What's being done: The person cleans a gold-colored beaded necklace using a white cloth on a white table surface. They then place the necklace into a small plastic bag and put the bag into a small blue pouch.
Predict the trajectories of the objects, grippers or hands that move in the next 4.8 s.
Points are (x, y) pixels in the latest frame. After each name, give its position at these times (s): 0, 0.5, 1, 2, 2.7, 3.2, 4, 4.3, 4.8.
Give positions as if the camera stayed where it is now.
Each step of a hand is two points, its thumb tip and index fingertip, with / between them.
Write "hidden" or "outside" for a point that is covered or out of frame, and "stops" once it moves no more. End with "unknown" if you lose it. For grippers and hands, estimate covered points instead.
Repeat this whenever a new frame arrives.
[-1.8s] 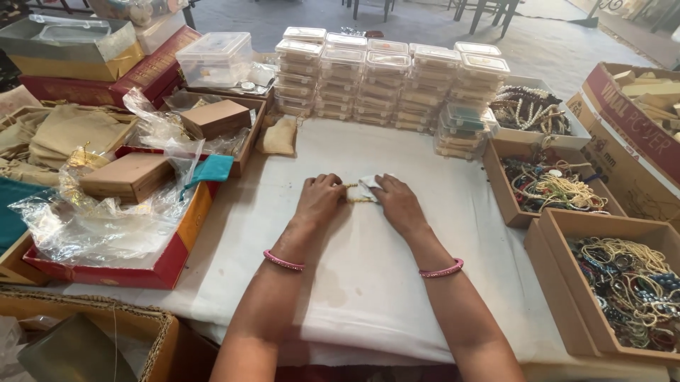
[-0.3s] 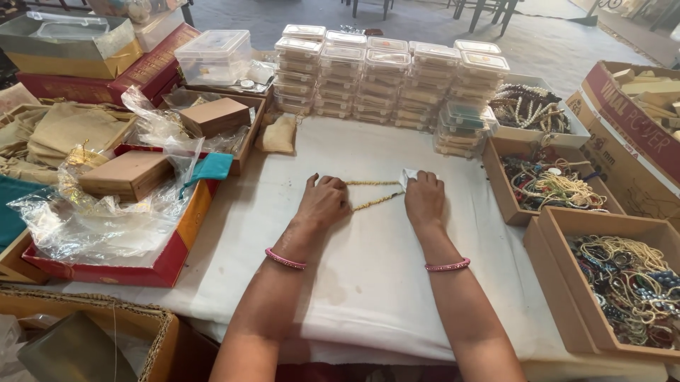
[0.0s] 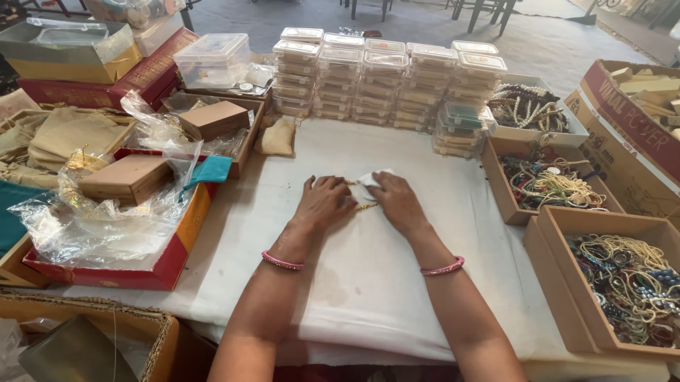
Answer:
gold beaded necklace: (361, 204) (367, 193) (372, 193) (357, 198) (362, 201) (377, 197) (344, 174) (353, 199) (344, 179)
white cleaning cloth: (371, 181) (400, 175) (400, 177) (373, 182) (362, 178) (454, 190) stops
left hand: (352, 205)/(345, 196) (340, 203)/(337, 191) (352, 205)/(353, 196) (343, 198)/(340, 194) (345, 206)/(340, 200) (341, 197)/(335, 190) (332, 162)/(348, 163) (353, 178)/(351, 189) (339, 172)/(347, 169)
right hand: (379, 191)/(370, 184) (403, 188)/(403, 185) (402, 189)/(400, 187) (380, 190)/(375, 183) (369, 190)/(354, 182) (417, 178)/(420, 163) (359, 193)/(365, 186) (358, 199)/(358, 192) (355, 200)/(358, 195)

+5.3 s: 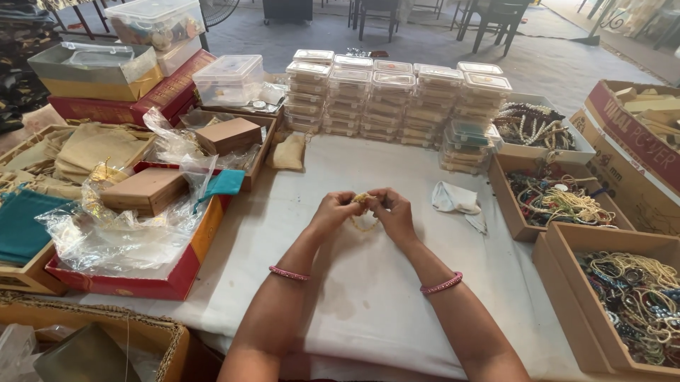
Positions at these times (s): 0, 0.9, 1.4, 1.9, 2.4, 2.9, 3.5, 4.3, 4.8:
gold beaded necklace: (362, 206) (358, 195) (356, 200) (355, 199) (353, 197) (359, 203) (347, 195) (351, 197) (354, 198)
left hand: (362, 203)/(365, 204) (354, 207)/(356, 184) (355, 205)/(352, 198) (356, 202)/(353, 199) (351, 200)/(344, 198) (358, 203)/(351, 203) (345, 196)/(339, 192) (371, 212)/(362, 181) (261, 148)/(249, 135)
right hand: (368, 199)/(367, 197) (358, 210)/(360, 210) (364, 208)/(366, 203) (361, 210)/(357, 197) (374, 190)/(353, 197) (387, 188)/(367, 198) (368, 184)/(342, 194) (375, 184)/(351, 188) (371, 184)/(352, 188)

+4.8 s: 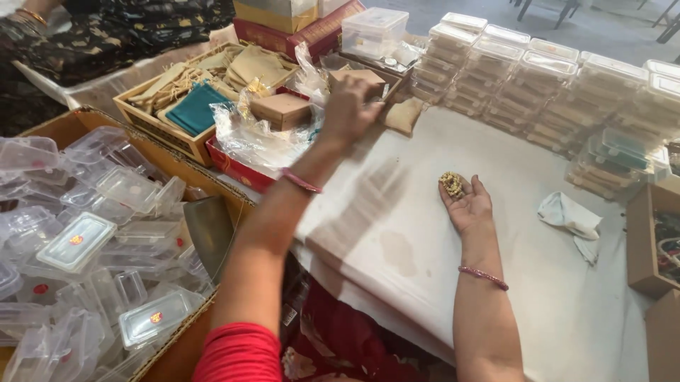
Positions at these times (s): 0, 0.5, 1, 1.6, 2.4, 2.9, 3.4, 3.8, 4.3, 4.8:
gold beaded necklace: (452, 185) (454, 185) (455, 185) (453, 183) (470, 184) (464, 185) (463, 183) (457, 179) (444, 181) (444, 185)
small clear plastic bag: hidden hidden (304, 151) (418, 166) (435, 171) (432, 159) (425, 155) (416, 159) (429, 166) (430, 172)
left hand: (379, 103)/(373, 87) (301, 169)/(293, 163) (295, 155)/(291, 151) (406, 150)/(417, 136) (444, 188)/(440, 186) (440, 166)/(436, 168) (427, 170)/(436, 170) (429, 177)/(437, 173) (434, 182)/(439, 169) (435, 179)/(441, 170)
right hand: (477, 177)/(453, 174) (473, 178)/(459, 176) (472, 177)/(459, 176) (470, 176)/(464, 175) (483, 178)/(479, 175) (476, 177)/(471, 174) (475, 176)/(469, 173) (470, 173)/(465, 169) (458, 174)/(450, 171) (454, 180)/(445, 175)

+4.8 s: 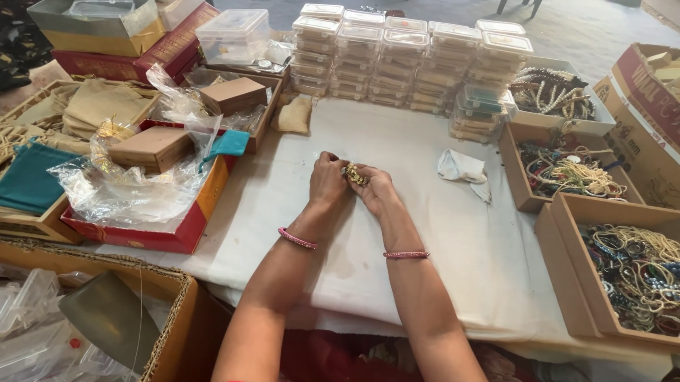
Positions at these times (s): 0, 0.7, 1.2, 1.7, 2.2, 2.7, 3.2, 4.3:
gold beaded necklace: (355, 175) (357, 173) (358, 167) (368, 167) (362, 172) hidden hidden (362, 180)
small clear plastic bag: (338, 168) (355, 174) (353, 168) (350, 160) (349, 178) (344, 166) (329, 154) (369, 162)
left hand: (345, 173)/(348, 162) (355, 178)/(355, 163) (347, 170)/(352, 157) (359, 171)/(367, 159) (352, 189)/(356, 144) (354, 172)/(346, 156) (349, 152)/(326, 145) (363, 165)/(357, 156)
right hand: (362, 168)/(352, 165) (360, 168)/(368, 166) (354, 172)/(356, 163) (362, 168)/(373, 161) (351, 175)/(349, 166) (350, 163)/(348, 157) (348, 161)/(348, 147) (365, 176)/(366, 165)

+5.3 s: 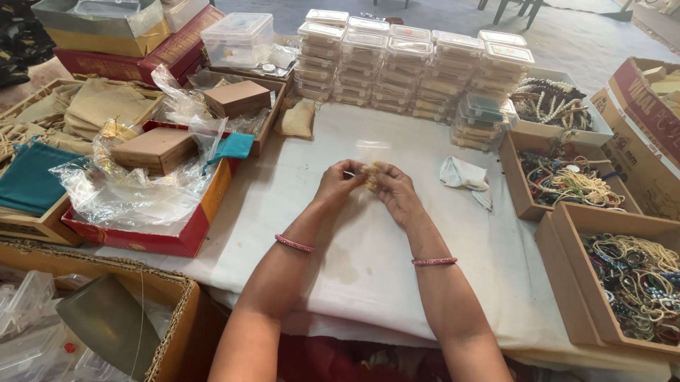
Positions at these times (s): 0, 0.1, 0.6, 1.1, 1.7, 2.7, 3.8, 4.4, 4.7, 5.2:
gold beaded necklace: (371, 177) (369, 175) (373, 172) (391, 173) hidden hidden hidden (372, 182) (372, 174) (369, 190)
small clear plastic bag: (372, 164) (368, 164) (374, 162) (398, 160) hidden (374, 179) hidden (374, 180) (375, 174) (372, 187)
small teal-blue fabric pouch: (36, 178) (36, 178) (36, 178) (36, 178) (36, 178) (74, 23) (351, 174) (349, 172) (357, 171) (360, 170)
left hand: (365, 173)/(363, 167) (363, 171)/(361, 170) (368, 176)/(364, 166) (364, 162)/(357, 154) (186, 82)/(176, 70) (116, 37)/(82, 32) (348, 182)/(350, 179) (350, 190)/(350, 184) (354, 174)/(352, 171) (359, 172)/(355, 170)
right hand: (377, 173)/(378, 163) (375, 176)/(373, 164) (372, 179)/(373, 169) (393, 165)/(398, 162) (365, 186)/(376, 166) (368, 188)/(376, 172) (383, 187)/(393, 180) (382, 170)/(380, 159) (373, 177)/(385, 176) (365, 189)/(367, 180)

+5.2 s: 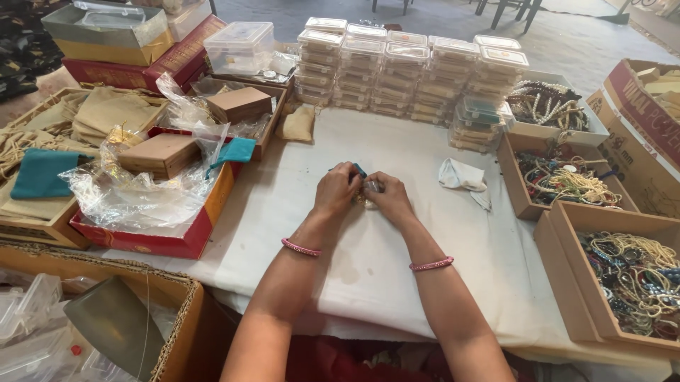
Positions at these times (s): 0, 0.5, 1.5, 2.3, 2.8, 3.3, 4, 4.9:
small teal-blue fabric pouch: (359, 173) (355, 176) (358, 151) (358, 174) (369, 180) (370, 184) stops
left hand: (358, 175)/(354, 173) (357, 180)/(358, 170) (361, 175)/(358, 168) (352, 180)/(355, 168) (363, 191)/(364, 173) (366, 192)/(373, 178) (360, 187)/(363, 181) (375, 198)/(371, 178)
right hand: (364, 191)/(366, 183) (364, 189)/(362, 183) (372, 176)/(382, 172) (371, 191)/(370, 171) (381, 190)/(380, 178) (384, 187)/(381, 178) (376, 194)/(377, 181) (383, 192)/(383, 180)

